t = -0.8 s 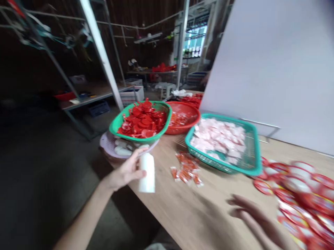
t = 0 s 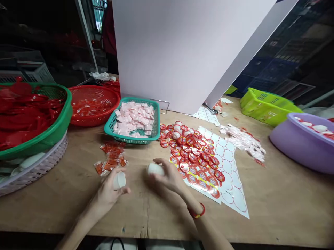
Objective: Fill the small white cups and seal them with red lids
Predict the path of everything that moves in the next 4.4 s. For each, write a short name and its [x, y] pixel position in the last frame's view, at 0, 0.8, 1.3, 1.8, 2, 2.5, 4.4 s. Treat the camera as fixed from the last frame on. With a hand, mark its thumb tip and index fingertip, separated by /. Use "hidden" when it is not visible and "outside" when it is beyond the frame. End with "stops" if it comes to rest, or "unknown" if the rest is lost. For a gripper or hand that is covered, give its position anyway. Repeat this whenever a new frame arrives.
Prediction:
stack of small white cups: [156, 169] [132, 154] stops
small white cup: [120, 181] [123, 181] [121, 176] [127, 166] [129, 167] [139, 172] [133, 180]
pale pink sachet: hidden hidden hidden hidden [140, 127] [140, 169] hidden
left hand: [133, 187]/[127, 174] [130, 186]/[127, 171] [128, 180]/[125, 167] [133, 169]/[131, 156] [135, 170]/[133, 157] [138, 168]/[142, 161] [130, 170]/[139, 168]
right hand: [149, 174]/[151, 162] [123, 151]/[128, 156] [137, 145]/[136, 146] [134, 133]/[136, 133] [142, 128]/[141, 128] [143, 167]/[140, 169] [136, 176]/[131, 180]

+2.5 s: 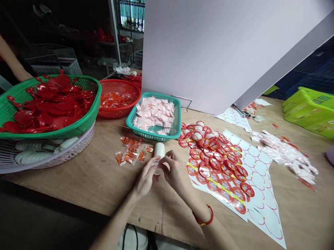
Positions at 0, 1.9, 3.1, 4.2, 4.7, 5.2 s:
small white cup: [158, 167] [152, 174] [163, 170] [174, 175] [174, 174] [178, 176]
orange sauce sachet: hidden [152, 175] [164, 169] hidden hidden hidden
left hand: [157, 164]/[161, 157] [151, 164]/[157, 164] [169, 166]/[167, 162] [172, 173]/[174, 163] [178, 177]/[173, 165] [177, 180]/[178, 167]
right hand: [162, 163]/[159, 164] [155, 170]/[150, 173] [194, 154]/[195, 153] [171, 182]/[173, 168] [179, 180]/[177, 169] [180, 182]/[183, 168]

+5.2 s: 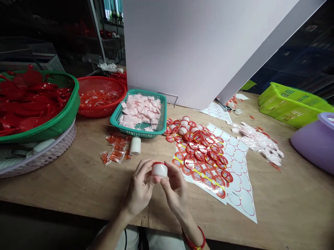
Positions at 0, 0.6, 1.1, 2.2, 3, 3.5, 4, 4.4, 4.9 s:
stack of small white cups: [135, 146] [135, 146] [135, 146] [130, 144] [145, 179] [164, 144] [158, 143] [158, 143] [151, 147]
small white cup: hidden hidden hidden hidden hidden [136, 165] [129, 160] [129, 160] [124, 169]
round red lid: [160, 164] [165, 164] [156, 171] hidden hidden hidden hidden hidden hidden
right hand: [162, 177]/[165, 162] [162, 175]/[166, 166] [155, 178]/[155, 173] [130, 149]/[134, 142] [140, 188]/[138, 173] [162, 146]/[166, 140] [144, 128]/[146, 128] [139, 149]/[134, 149] [127, 167]/[121, 170]

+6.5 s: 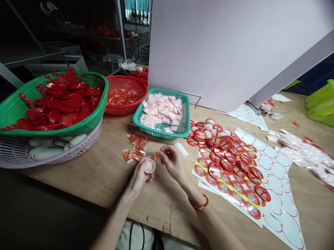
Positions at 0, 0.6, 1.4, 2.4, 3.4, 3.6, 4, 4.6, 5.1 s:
small white cup: [149, 167] [163, 168] [184, 177] [192, 179] [185, 178] [185, 175] [189, 174] [195, 183] [194, 183]
orange sauce sachet: [158, 156] [164, 166] [187, 177] hidden hidden hidden hidden hidden hidden
left hand: [149, 160]/[152, 159] [164, 162]/[164, 161] [189, 171]/[188, 169] [191, 176]/[188, 170] [186, 168]/[185, 166] [187, 169]/[186, 165] [189, 174]/[190, 161] [194, 179]/[191, 172] [195, 178]/[191, 173]
right hand: [162, 150]/[161, 152] [163, 169]/[157, 167] [194, 179]/[193, 172] [197, 184]/[196, 171] [192, 185]/[192, 180] [188, 184]/[188, 179] [191, 183]/[192, 176] [196, 189]/[200, 175] [194, 190]/[197, 176]

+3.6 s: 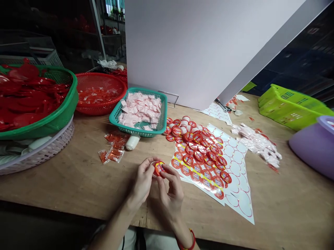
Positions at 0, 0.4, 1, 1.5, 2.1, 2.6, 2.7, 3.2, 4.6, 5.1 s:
small white cup: [158, 170] [160, 168] [165, 175] [164, 175] [160, 173] [160, 172] [160, 172] [159, 172] [162, 175] [162, 174]
round red lid: [160, 168] [163, 165] [164, 168] [162, 168] [158, 165] [159, 165] [160, 165] [158, 164] [166, 175] [167, 175]
left hand: [159, 164]/[159, 160] [158, 167]/[161, 156] [162, 172]/[161, 166] [163, 171]/[162, 167] [163, 168]/[157, 166] [157, 164]/[157, 164] [157, 164]/[158, 165] [157, 163]/[157, 164] [162, 166]/[167, 172] [162, 169]/[162, 174]
right hand: [161, 178]/[160, 173] [163, 177]/[163, 170] [165, 182]/[170, 168] [165, 182]/[167, 169] [159, 178]/[163, 167] [159, 179]/[163, 172] [160, 179]/[164, 172] [158, 178]/[164, 164] [164, 185]/[165, 174] [166, 182]/[164, 164]

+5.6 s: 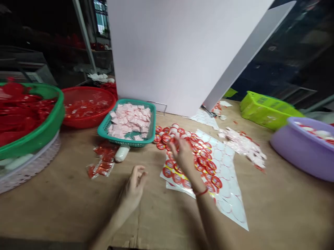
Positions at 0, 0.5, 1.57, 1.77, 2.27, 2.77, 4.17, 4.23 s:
stack of small white cups: [122, 153] [123, 156] [154, 164] [161, 151] [163, 150] [154, 153] [131, 159] [131, 159]
small white cup: hidden hidden [104, 176] [112, 176] [114, 169] [124, 165] [96, 184] [96, 184]
right hand: [171, 145]/[171, 139] [154, 141]/[154, 142] [147, 163]/[152, 160] [159, 152]/[163, 144] [163, 152]/[169, 146] [138, 123]/[139, 123] [129, 160]/[127, 156] [128, 162]/[126, 155]

